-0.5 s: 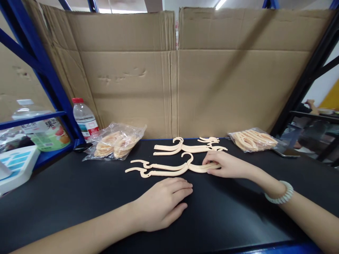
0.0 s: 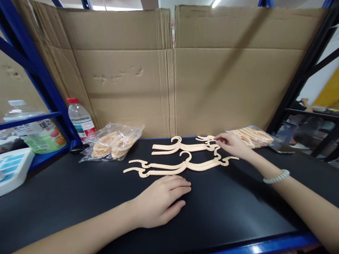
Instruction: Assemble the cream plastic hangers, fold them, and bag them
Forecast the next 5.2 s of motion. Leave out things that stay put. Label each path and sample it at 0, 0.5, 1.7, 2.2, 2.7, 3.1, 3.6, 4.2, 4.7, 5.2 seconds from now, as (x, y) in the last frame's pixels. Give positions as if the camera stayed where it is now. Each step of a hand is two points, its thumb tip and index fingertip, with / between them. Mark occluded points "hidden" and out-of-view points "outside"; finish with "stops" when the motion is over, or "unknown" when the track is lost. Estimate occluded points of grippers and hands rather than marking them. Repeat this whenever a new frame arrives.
cream plastic hanger: (180, 147) (180, 147) (180, 147) (180, 146) (179, 142) (183, 126) (198, 143) (195, 150) (190, 156) (187, 155)
cream hanger end piece: hidden (213, 138) (166, 166) (156, 160) (155, 161) (146, 151) (135, 158) (142, 159) (141, 160) (135, 162)
left hand: (183, 204)/(195, 193) (182, 204)/(195, 193) (177, 168)/(176, 172) (170, 164)/(167, 170) (173, 166)/(167, 170) (164, 158)/(164, 158) (153, 160)/(150, 163) (155, 164)/(152, 167) (154, 168)/(146, 168) (150, 171)/(143, 170)
right hand: (217, 141)/(214, 141) (217, 137)/(213, 137) (179, 166)/(181, 167) (203, 149)/(200, 148) (200, 149)/(200, 149) (205, 141)/(202, 139) (215, 149)/(213, 149) (214, 151)/(212, 151) (214, 153)/(211, 153) (211, 158)/(207, 158)

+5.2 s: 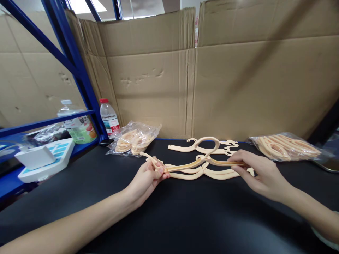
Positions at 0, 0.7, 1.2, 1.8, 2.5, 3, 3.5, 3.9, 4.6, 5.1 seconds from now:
cream plastic hanger: (207, 159) (211, 138) (205, 169) (205, 176) (205, 169) stops
cream hanger end piece: (153, 159) (157, 147) (152, 176) (151, 173) (155, 166) stops
left hand: (168, 171)/(161, 168) (180, 184)/(182, 188) (181, 207)/(189, 207) (182, 209)/(189, 204) (183, 201)/(190, 199) (183, 203)/(192, 201) (183, 204)/(192, 200) (183, 205)/(192, 201) (187, 197)/(194, 200) (186, 198)/(194, 202)
right hand: (235, 165)/(231, 165) (234, 158)/(231, 157) (235, 179)/(233, 180) (236, 178)/(233, 177) (230, 174)/(228, 173) (230, 176)/(226, 174) (227, 186)/(223, 185) (225, 183)/(223, 185) (229, 170)/(226, 175) (228, 165)/(226, 169)

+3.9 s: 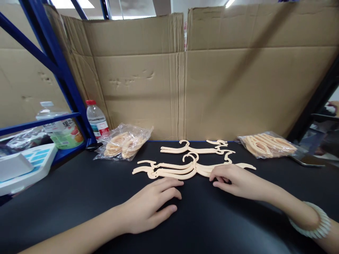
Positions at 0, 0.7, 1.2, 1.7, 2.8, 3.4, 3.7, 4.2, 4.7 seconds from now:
left hand: (174, 208)/(183, 203) (177, 200)/(184, 202) (177, 201)/(184, 204) (176, 201)/(184, 205) (175, 201)/(184, 206) (183, 203)/(186, 207) (185, 202)/(190, 205) stops
right hand: (215, 183)/(213, 185) (218, 170)/(216, 175) (217, 165)/(215, 169) (230, 148)/(228, 151) (236, 142)/(233, 144) (213, 141)/(213, 140) (211, 143)/(211, 140) (209, 143)/(209, 142) (206, 144)/(208, 144)

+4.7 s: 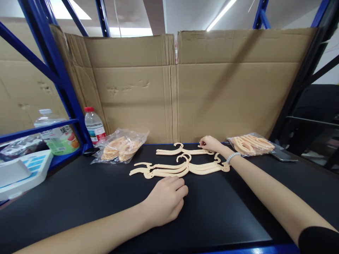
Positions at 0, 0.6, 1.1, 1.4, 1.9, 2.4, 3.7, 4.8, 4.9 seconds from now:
cream plastic hanger: (181, 150) (181, 150) (181, 150) (181, 150) (181, 150) (181, 150) (195, 153) (190, 161) (191, 161)
cream hanger end piece: (203, 146) (168, 154) (169, 158) (170, 160) (173, 161) (160, 158) (144, 156) (147, 159) (147, 158)
left hand: (180, 196)/(184, 199) (174, 168)/(170, 163) (178, 168)/(174, 176) (174, 164)/(180, 160) (178, 168)/(175, 174) (174, 163)/(169, 168) (158, 163)/(155, 164) (159, 168)/(154, 167) (159, 169)/(153, 167)
right hand: (199, 146)/(201, 146) (170, 145)/(172, 145) (168, 148)/(170, 148) (170, 147)/(173, 147) (181, 148)/(177, 148) (194, 155)/(193, 155) (206, 156)/(202, 155) (207, 156)/(202, 158) (207, 156)/(202, 158)

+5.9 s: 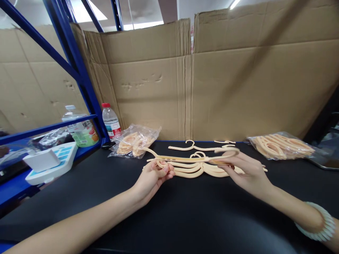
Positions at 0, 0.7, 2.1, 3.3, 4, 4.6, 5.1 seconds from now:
cream plastic hanger: (206, 159) (210, 155) (211, 157) (214, 157) (208, 161) (206, 163) (210, 144)
cream hanger end piece: (155, 155) (160, 154) (161, 156) (162, 155) (161, 159) (158, 158) (153, 159)
left hand: (171, 168)/(166, 166) (171, 161)/(168, 163) (173, 162)/(170, 165) (173, 164)/(171, 166) (175, 171)/(168, 169) (172, 167)/(166, 167) (173, 163)/(170, 164)
right hand: (224, 162)/(217, 161) (228, 158)/(220, 156) (233, 158)/(222, 155) (235, 158)/(224, 156) (232, 160)/(221, 158) (229, 163)/(218, 163) (227, 158)/(222, 155)

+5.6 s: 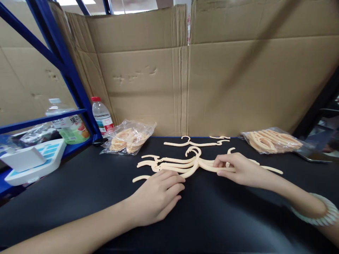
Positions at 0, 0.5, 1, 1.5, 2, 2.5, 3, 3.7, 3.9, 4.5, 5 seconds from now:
cream hanger end piece: (146, 177) (148, 171) (152, 161) stops
left hand: (179, 197)/(192, 194) (181, 194)/(187, 185) (182, 196)/(187, 171) (181, 194)/(187, 172) (181, 193)/(187, 171) (181, 193)/(189, 173) (181, 195)/(190, 184) stops
right hand: (219, 171)/(216, 172) (217, 168)/(210, 161) (209, 171)/(204, 155) (209, 171)/(204, 154) (210, 171)/(204, 155) (210, 172)/(204, 155) (210, 171)/(205, 155) (210, 172)/(203, 155) (210, 171)/(204, 155) (213, 168)/(206, 155) (213, 168)/(205, 155)

